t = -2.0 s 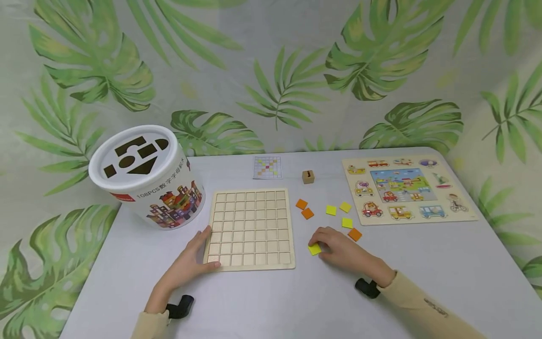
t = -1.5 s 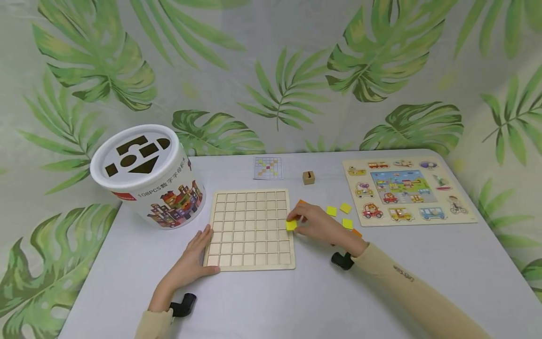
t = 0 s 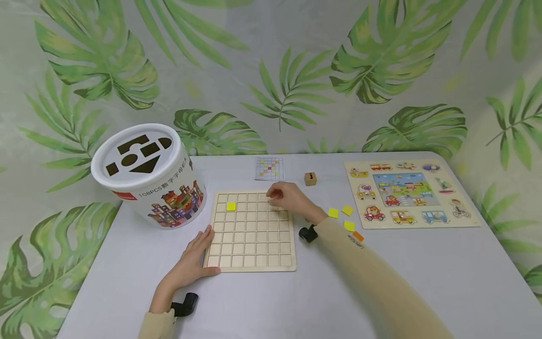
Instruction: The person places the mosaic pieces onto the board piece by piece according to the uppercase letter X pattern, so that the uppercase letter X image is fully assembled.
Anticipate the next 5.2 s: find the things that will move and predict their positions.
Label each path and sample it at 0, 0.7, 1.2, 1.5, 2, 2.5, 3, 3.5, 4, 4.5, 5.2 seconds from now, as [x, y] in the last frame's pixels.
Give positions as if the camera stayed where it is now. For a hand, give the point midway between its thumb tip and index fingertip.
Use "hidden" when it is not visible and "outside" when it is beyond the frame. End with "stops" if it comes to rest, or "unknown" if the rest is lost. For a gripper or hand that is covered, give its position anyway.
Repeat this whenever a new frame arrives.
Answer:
orange square tile: hidden [303, 205] [276, 204] stops
yellow square tile: [333, 213] [333, 213] [333, 213] [333, 213] [332, 213] [332, 213] [279, 209] [242, 215] stops
right hand: [272, 200] [304, 206] [278, 205] [274, 205] [312, 204] [331, 214] [282, 209] [245, 216] [247, 214] [302, 205] [302, 213]

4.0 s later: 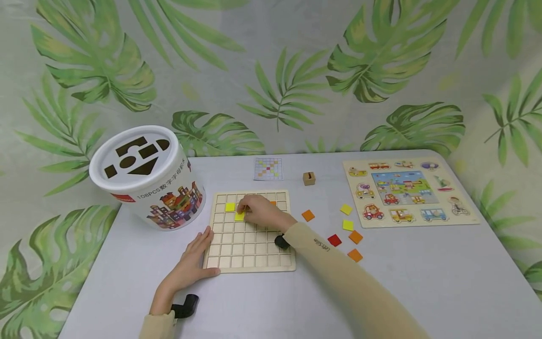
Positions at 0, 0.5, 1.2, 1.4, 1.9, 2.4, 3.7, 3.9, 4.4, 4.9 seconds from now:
orange square tile: [308, 216] [308, 216] [298, 212] [281, 212] [261, 215] stops
orange square tile: [356, 236] [356, 236] [356, 236] [356, 236] [356, 236] hidden [353, 236] [340, 230] [275, 222] [250, 225]
right hand: [246, 214] [300, 205] [301, 212] [285, 212] [265, 215] [290, 211] [353, 237] [340, 231] [277, 223] [253, 226]

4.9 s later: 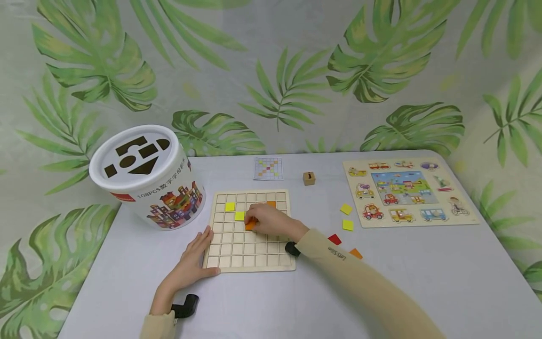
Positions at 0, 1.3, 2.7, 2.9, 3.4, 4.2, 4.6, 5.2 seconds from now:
orange square tile: [250, 225] [250, 225] [250, 225] [249, 226] [249, 225] [310, 219] stops
red square tile: [335, 239] [335, 239] [335, 239] [335, 239] [335, 239] [335, 239] [335, 240] [313, 235]
right hand: [253, 226] [353, 248] [269, 226] [256, 224] [254, 225] [320, 220] [338, 239] [316, 236]

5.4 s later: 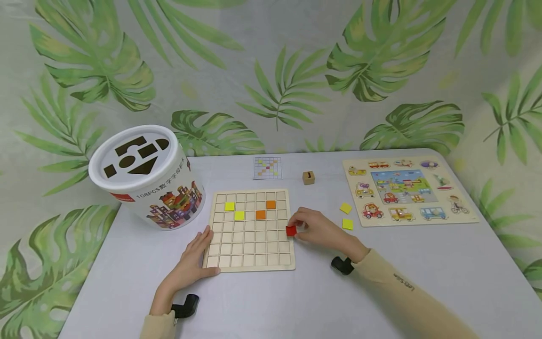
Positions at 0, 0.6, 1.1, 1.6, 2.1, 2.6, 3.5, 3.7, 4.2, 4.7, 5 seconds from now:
orange square tile: [310, 218] [310, 218] [310, 218] [310, 218] [310, 218] [274, 222] [237, 237] stops
red square tile: [291, 231] [250, 226] stops
yellow square tile: [347, 224] [347, 224] [347, 224] [347, 224] [347, 224] [347, 224] [347, 224] [347, 224] [347, 224] [339, 225] [307, 226]
right hand: [294, 231] [255, 226] [258, 224] [312, 215] [313, 220] [278, 223] [242, 237] [250, 232] [337, 220] [340, 227] [308, 227]

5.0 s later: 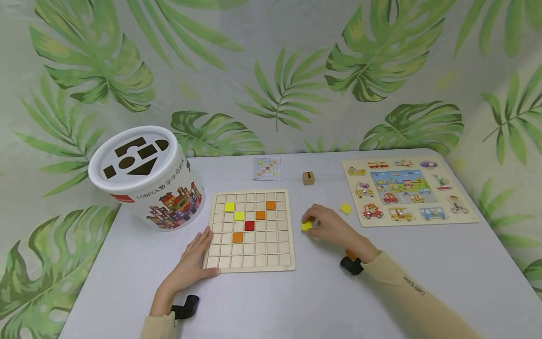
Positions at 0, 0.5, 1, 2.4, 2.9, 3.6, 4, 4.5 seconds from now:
yellow square tile: [307, 226] [262, 236] stops
orange square tile: [351, 254] [351, 254] [351, 254] [297, 244] [236, 247] [225, 249] stops
right hand: [308, 227] [265, 237] [265, 235] [302, 244] [241, 247] [231, 248] [289, 221] [346, 210]

